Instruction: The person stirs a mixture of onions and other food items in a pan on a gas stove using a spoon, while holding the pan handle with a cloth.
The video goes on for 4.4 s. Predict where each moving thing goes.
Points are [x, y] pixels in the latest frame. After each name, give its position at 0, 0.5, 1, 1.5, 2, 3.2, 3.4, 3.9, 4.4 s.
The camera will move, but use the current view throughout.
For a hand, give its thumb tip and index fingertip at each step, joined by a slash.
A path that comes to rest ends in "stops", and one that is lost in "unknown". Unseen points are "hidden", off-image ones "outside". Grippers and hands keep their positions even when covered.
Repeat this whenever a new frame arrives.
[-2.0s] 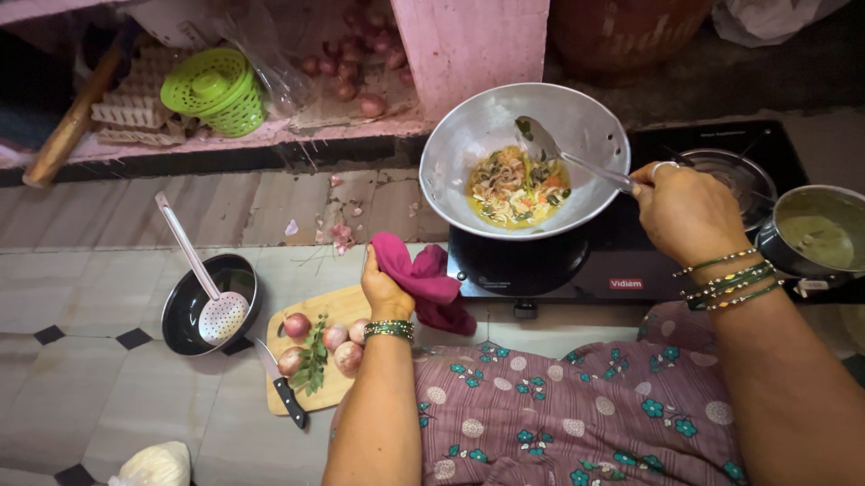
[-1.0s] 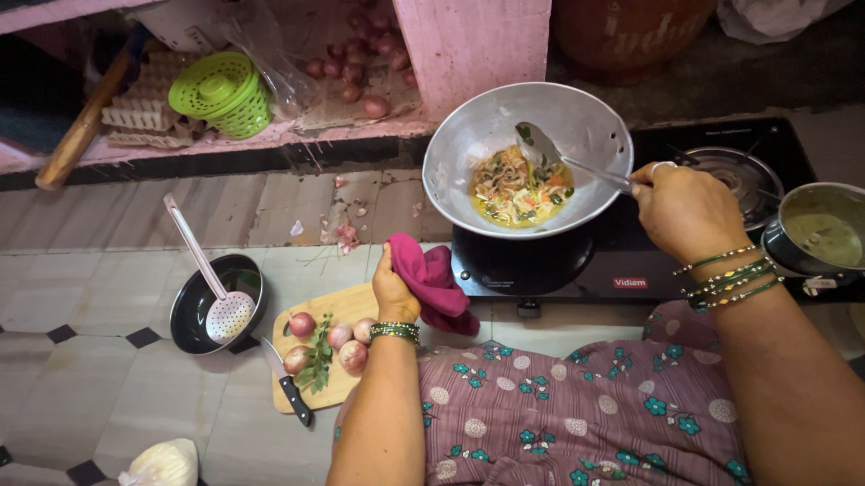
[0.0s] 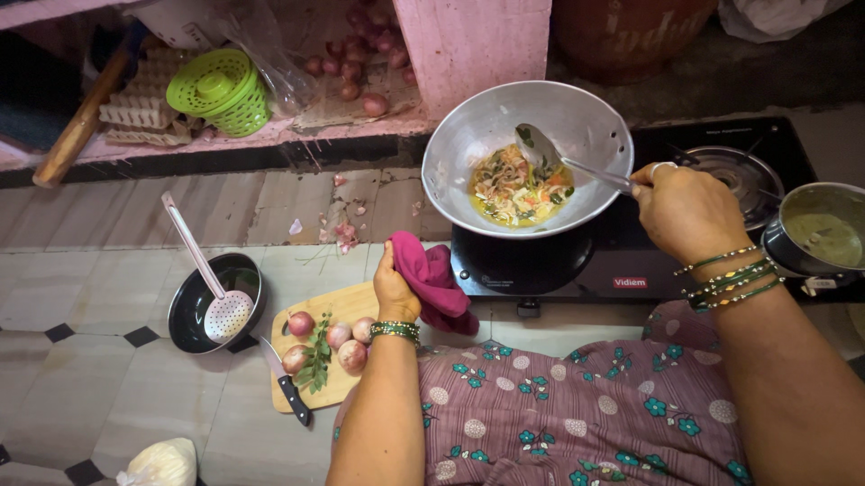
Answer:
long steel serving spoon: [580, 166] [579, 166] [579, 167] [579, 169] [569, 179] [580, 183] [562, 184] [551, 192] [569, 197]
magenta cloth: [431, 279] [431, 279] [431, 280] [432, 281] [436, 278] [448, 288] [447, 282] stops
left hand: [385, 242]/[403, 236] [386, 243]/[403, 234] [385, 242]/[404, 235] [386, 242]/[405, 236] [387, 244]/[405, 236] [416, 252]/[412, 241] [420, 249]/[424, 247] [400, 247]/[409, 232] [398, 247]/[405, 232]
right hand: [637, 189]/[639, 184] [636, 189]/[638, 185] [637, 189]/[639, 186] [636, 191]/[638, 187] [630, 198]/[632, 190] [626, 199]/[628, 194] [613, 202]/[608, 195] [612, 201]/[611, 201] [625, 208]/[623, 206]

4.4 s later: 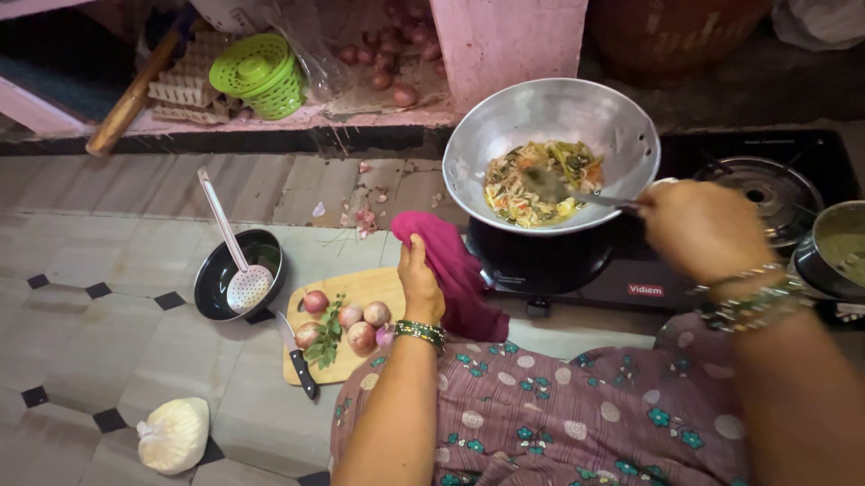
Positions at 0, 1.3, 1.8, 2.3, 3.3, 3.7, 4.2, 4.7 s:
long steel serving spoon: [587, 197] [564, 201] [594, 157] [552, 205] [554, 211] [646, 153] [567, 209] [637, 149]
right hand: [643, 213]/[642, 211] [615, 219]/[613, 214] [638, 174]/[636, 169] [609, 215]/[609, 209] [634, 213]/[633, 207] [701, 180]/[700, 168] [644, 212]/[646, 205] [695, 169]/[693, 163]

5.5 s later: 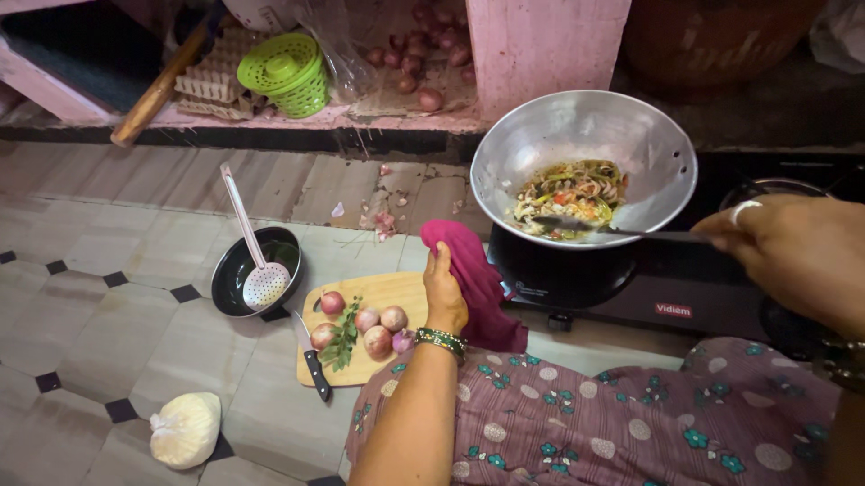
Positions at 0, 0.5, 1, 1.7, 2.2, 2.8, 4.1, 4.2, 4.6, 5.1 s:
long steel serving spoon: [616, 231] [646, 214] [654, 186] [695, 153] [606, 185] [615, 205] [623, 194] [621, 201] [625, 197] [664, 166]
right hand: [709, 236]/[694, 227] [730, 220]/[725, 217] [727, 198]/[717, 188] [764, 183]/[762, 176] [664, 204]/[663, 199] [665, 226]/[666, 219] [675, 209]/[671, 201] [692, 218]/[687, 209] [681, 219]/[679, 209] [724, 188]/[716, 177]

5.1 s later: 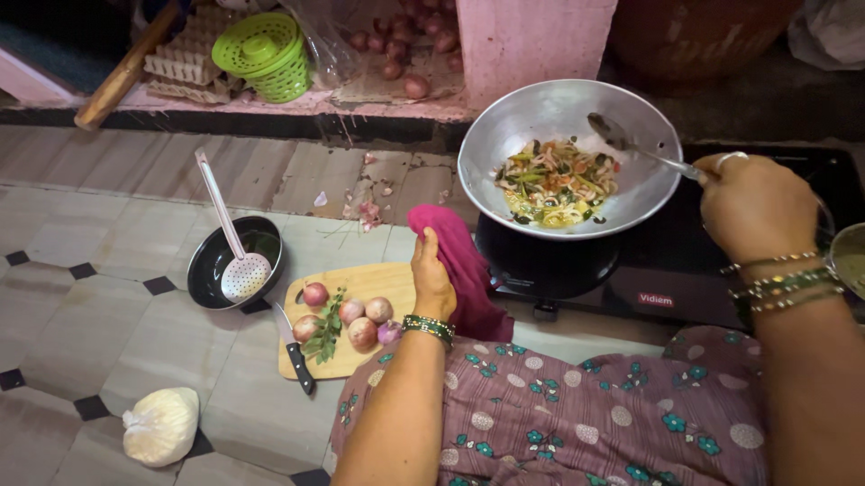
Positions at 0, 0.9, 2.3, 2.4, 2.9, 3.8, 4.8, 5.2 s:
long steel serving spoon: [651, 155] [625, 175] [630, 163] [622, 161] [628, 182] [641, 148] [645, 152] [652, 150]
right hand: [709, 177]/[700, 166] [696, 194]/[712, 196] [703, 191]/[693, 190] [684, 186]/[677, 181] [688, 202]/[680, 195] [717, 186]/[710, 179] [671, 232]/[664, 219] [684, 205]/[693, 201]

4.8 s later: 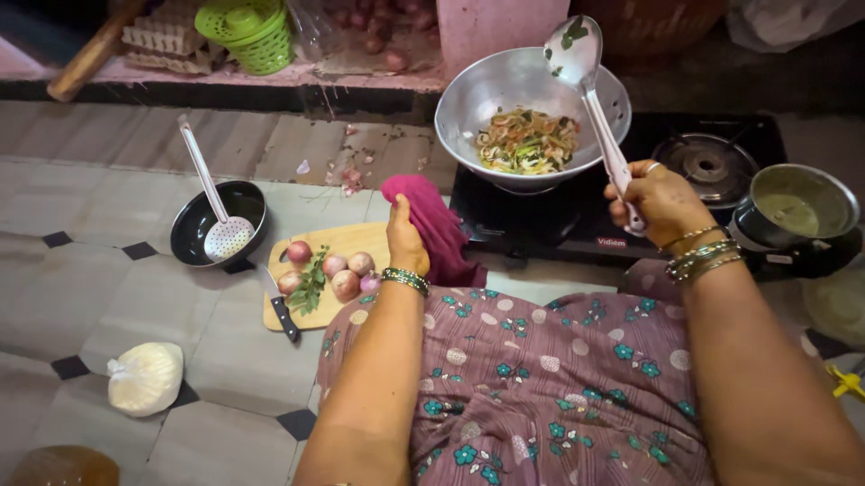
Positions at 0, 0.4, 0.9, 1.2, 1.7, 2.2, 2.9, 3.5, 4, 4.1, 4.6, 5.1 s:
right hand: [618, 184]/[613, 175] [628, 159]/[636, 157] stops

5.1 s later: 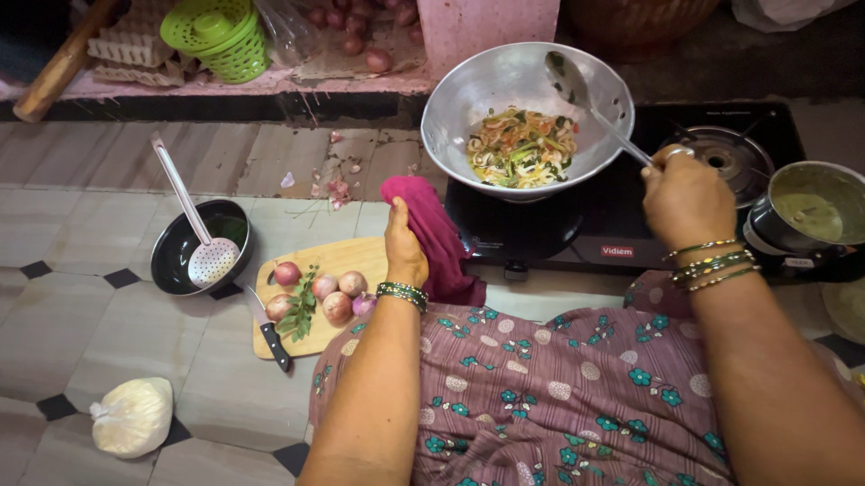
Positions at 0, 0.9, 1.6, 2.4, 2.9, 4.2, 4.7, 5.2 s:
long steel serving spoon: [607, 124] [550, 145] [591, 143] [603, 121] [538, 154] [594, 129] [553, 152] [547, 176]
right hand: [647, 170]/[657, 167] [603, 164]/[611, 156] [643, 163]/[653, 158] [655, 145]/[662, 136] [588, 167]/[591, 159] [647, 148]/[656, 145] [602, 172]/[607, 165] [607, 185]/[622, 180]

